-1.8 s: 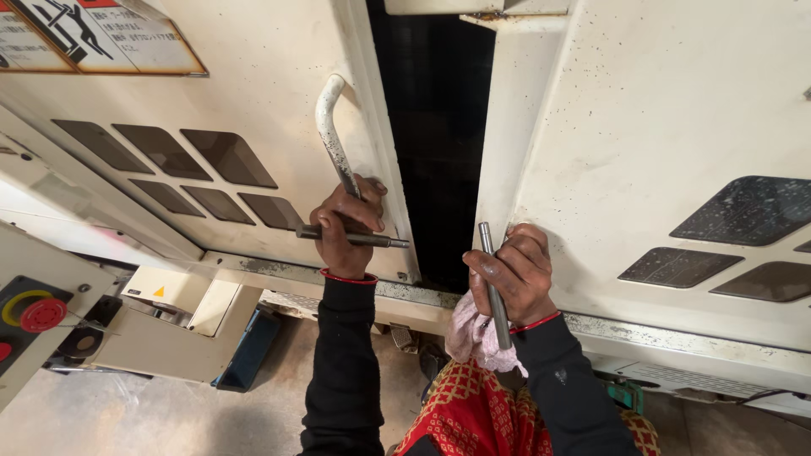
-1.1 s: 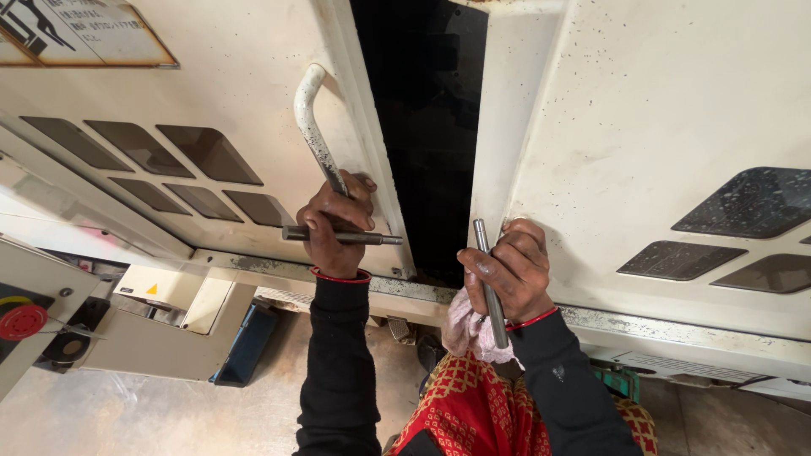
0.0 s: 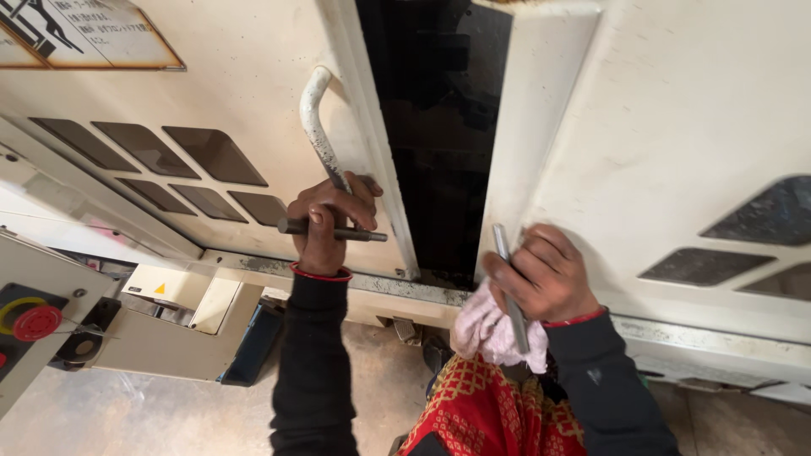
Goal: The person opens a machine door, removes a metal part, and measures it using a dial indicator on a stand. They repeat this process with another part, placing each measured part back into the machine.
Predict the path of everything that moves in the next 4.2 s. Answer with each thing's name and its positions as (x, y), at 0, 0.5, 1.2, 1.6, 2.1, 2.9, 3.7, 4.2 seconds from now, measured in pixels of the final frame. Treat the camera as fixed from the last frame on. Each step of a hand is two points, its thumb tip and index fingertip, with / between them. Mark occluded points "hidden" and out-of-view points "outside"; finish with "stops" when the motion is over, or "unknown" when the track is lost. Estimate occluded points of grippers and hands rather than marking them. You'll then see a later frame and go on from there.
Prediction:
cream sliding machine door with warning label: (228, 142) (129, 122) (15, 126) (38, 152) stops
cream sliding machine door with spattered windows: (684, 165) (761, 262) hidden hidden hidden hidden hidden hidden
pink cloth rag: (494, 329) (606, 344) hidden hidden hidden hidden hidden hidden
steel rod with stepped tip: (332, 232) (225, 220) (182, 210) (284, 121) hidden hidden hidden hidden
plain steel rod: (511, 289) (723, 334) (467, 295) (440, 290) (427, 265) (343, 71) (327, 72) (320, 61)
steel rod with stepped tip: hidden (290, 83) (290, 83) (291, 79) (351, 206) (322, 231) (334, 229) (327, 221)
left hand: (309, 218)/(364, 225) (185, 192)/(236, 194) (174, 186)/(174, 188) (302, 106)/(299, 90) (365, 215)/(372, 203) (330, 246)/(331, 227) (342, 244)/(339, 227) (337, 233)/(333, 216)
right hand: (501, 265)/(492, 260) (664, 253)/(669, 251) (448, 270)/(449, 245) (430, 283)/(428, 272) (424, 262)/(423, 251) (339, 74)/(364, 61) (327, 84)/(358, 61) (318, 80)/(349, 51)

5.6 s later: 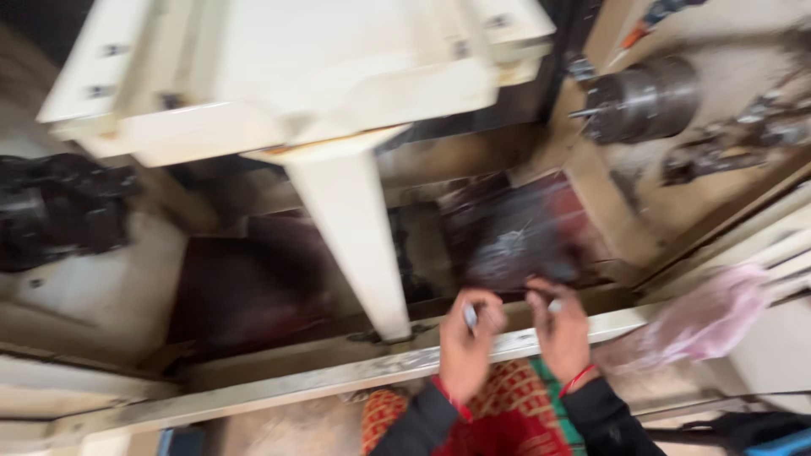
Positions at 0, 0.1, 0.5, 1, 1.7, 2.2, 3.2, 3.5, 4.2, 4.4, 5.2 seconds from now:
cream sliding machine door with spattered windows: (748, 260) (748, 260) (748, 260) (748, 260) (748, 260) (748, 260) (748, 260) (748, 260) (748, 260) (563, 334) (393, 334)
pink cloth rag: (703, 319) (703, 319) (703, 319) (703, 319) (703, 319) (703, 319) (703, 319) (703, 319) (703, 319) (545, 403) (342, 436)
steel rod with stepped tip: (555, 308) (598, 298) (584, 360) (569, 351) (552, 161) (604, 139) (595, 186) (596, 193) (596, 193) hidden hidden
steel rod with stepped tip: (470, 317) (496, 266) (587, 189) (465, 259) (486, 383) (488, 392) (493, 388) (496, 387) (489, 374) (465, 364) outside
machined steel shaft with stepped ends: (583, 114) (583, 114) (613, 171) (493, 291) (478, 376) (475, 383) (486, 382) (493, 390) (477, 389) (447, 382) outside
left hand: (492, 309)/(495, 307) (513, 257)/(527, 268) (605, 177)/(599, 188) (479, 250)/(489, 254) (484, 392)/(484, 368) (484, 397)/(485, 375) (491, 398)/(488, 377) (491, 395)/(490, 375) (486, 382)/(486, 359) (469, 368)/(467, 347) outside
right hand: (538, 307)/(537, 292) (579, 297)/(576, 290) (551, 369)/(576, 349) (545, 357)/(556, 341) (570, 177)/(533, 159) (614, 178)/(583, 168) (594, 196)/(575, 166) (520, 387)/(516, 336) (577, 358)/(607, 342) (553, 344)/(579, 333) (375, 361)/(397, 346)

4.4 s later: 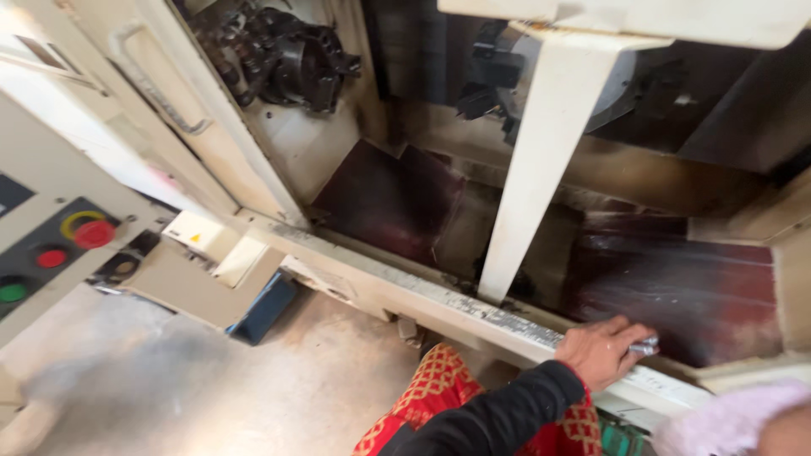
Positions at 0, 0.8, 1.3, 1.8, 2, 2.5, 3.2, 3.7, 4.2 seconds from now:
cream sliding machine door with warning label: (177, 95) (177, 95) (177, 95) (189, 83) (195, 82) (247, 100) (403, 132) (540, 261) (540, 261)
cream sliding machine door with spattered windows: (767, 377) (577, 286) (572, 286) (602, 286) (613, 289) (622, 272) (662, 257) (729, 266) (729, 266)
pink cloth rag: (722, 424) (495, 343) (476, 343) (494, 346) (491, 347) (496, 337) (493, 339) (526, 316) (526, 316)
steel rod with stepped tip: (640, 347) (148, 274) (97, 285) (214, 138) (230, 138) (306, 161) (473, 223) (416, 348) (504, 419)
machined steel shaft with stepped ends: (640, 342) (153, 268) (104, 278) (224, 135) (240, 136) (317, 166) (480, 219) (423, 357) (535, 436)
left hand: (644, 352)/(650, 333) (106, 254)/(127, 251) (41, 261)/(78, 269) (203, 94)/(194, 79) (229, 98)/(216, 81) (319, 131)/(326, 121) (497, 231)/(520, 198) (430, 322)/(442, 308) (510, 404)/(529, 404)
right hand: (755, 379)/(798, 383) (556, 299)/(588, 295) (546, 295)/(582, 283) (546, 294)/(573, 289) (543, 289)/(573, 286) (531, 277)/(559, 271) (524, 288)/(549, 278) (475, 368)/(478, 350) outside/(537, 452)

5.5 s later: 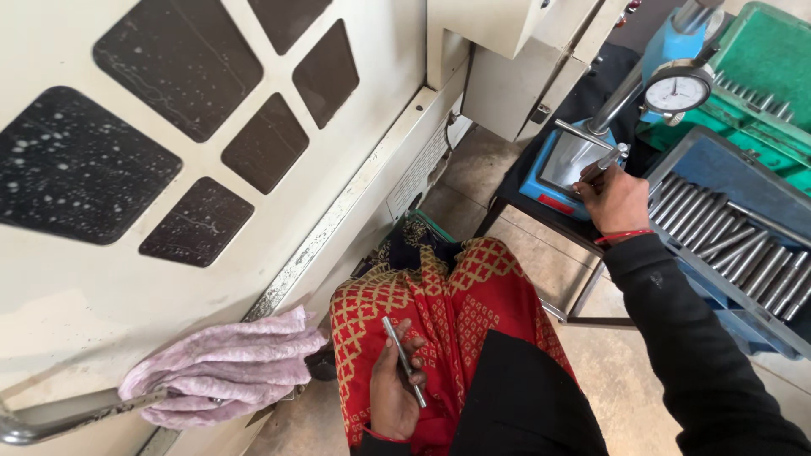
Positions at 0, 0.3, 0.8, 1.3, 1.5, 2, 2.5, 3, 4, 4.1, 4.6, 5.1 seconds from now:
steel rod with stepped tip: (404, 362) (412, 363) (413, 369) (415, 373) (415, 373) (415, 372) (415, 372) (416, 370) (410, 371) (409, 372) (402, 370) (391, 386)
machined steel shaft with stepped ends: (599, 167) (600, 166) (604, 152) (608, 144) (608, 143) (608, 141) (606, 139) (555, 240) (600, 132) (565, 194) (615, 172) (632, 171)
left hand: (388, 341)/(403, 324) (396, 342)/(413, 325) (397, 348)/(414, 332) (399, 351)/(415, 335) (400, 351)/(416, 335) (398, 350)/(415, 334) (398, 349)/(413, 334) (400, 352)/(416, 334) (393, 352)/(408, 334) (393, 351)/(408, 332) (384, 352)/(400, 332) (370, 371)/(386, 349)
right hand: (576, 185)/(589, 181) (574, 184)/(588, 179) (578, 173)/(593, 168) (581, 165)/(596, 161) (580, 165)/(596, 161) (581, 163)/(596, 160) (579, 164)/(596, 161) (540, 229)/(545, 229) (584, 138)/(588, 140) (562, 173)/(568, 183) (614, 171)/(628, 165) (644, 166)/(649, 162)

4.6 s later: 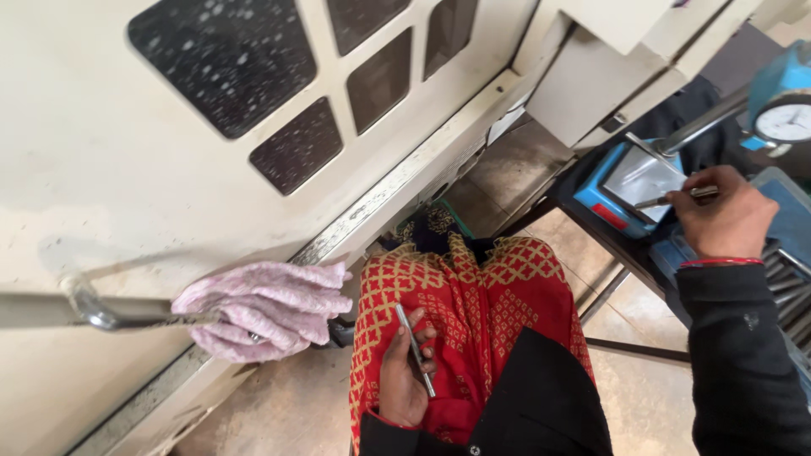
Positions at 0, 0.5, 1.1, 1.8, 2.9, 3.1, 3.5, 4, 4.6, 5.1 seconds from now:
steel rod with stepped tip: (414, 350) (400, 363) (391, 362) (398, 359) (402, 359) (404, 357) (440, 338) (460, 324) (689, 186) (690, 188)
machined steel shaft with stepped ends: (675, 198) (684, 200) (686, 195) (697, 194) (705, 177) (709, 174) (595, 253) (450, 359) (429, 363) (424, 364)
left hand: (401, 328)/(418, 312) (383, 344)/(401, 326) (372, 343)/(391, 325) (379, 340)/(397, 322) (385, 339)/(402, 321) (388, 337)/(405, 318) (425, 319)/(442, 302) (445, 317)/(466, 303) (421, 324)/(443, 315) (415, 325)/(438, 317)
right hand: (674, 196)/(691, 193) (698, 198)/(704, 195) (664, 204)/(669, 202) (666, 202)/(676, 208) (671, 192)/(689, 189) (675, 184)/(696, 181) (587, 261)/(571, 254) (477, 348)/(477, 336) (697, 186)/(698, 191) (656, 205)/(666, 205)

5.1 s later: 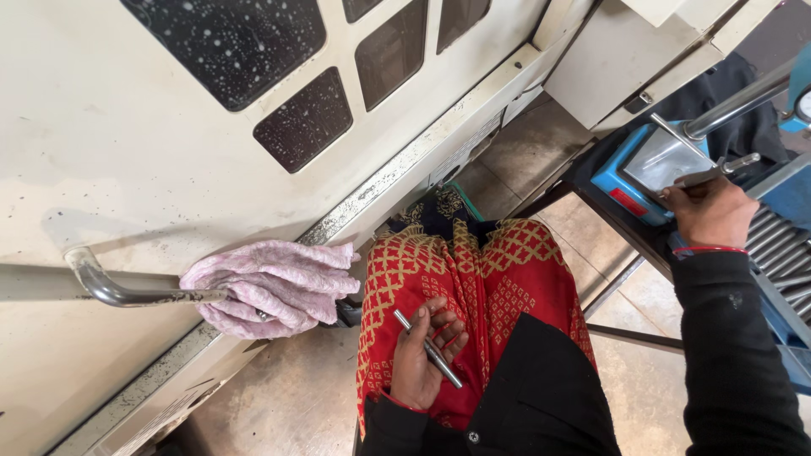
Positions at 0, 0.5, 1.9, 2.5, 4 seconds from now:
steel rod with stepped tip: (710, 175) (712, 169) (712, 157) (711, 166) (705, 165)
right hand: (672, 192)/(682, 192) (672, 184)/(685, 192) (674, 172)/(687, 180) (670, 176)/(681, 188) (666, 175)/(678, 181)

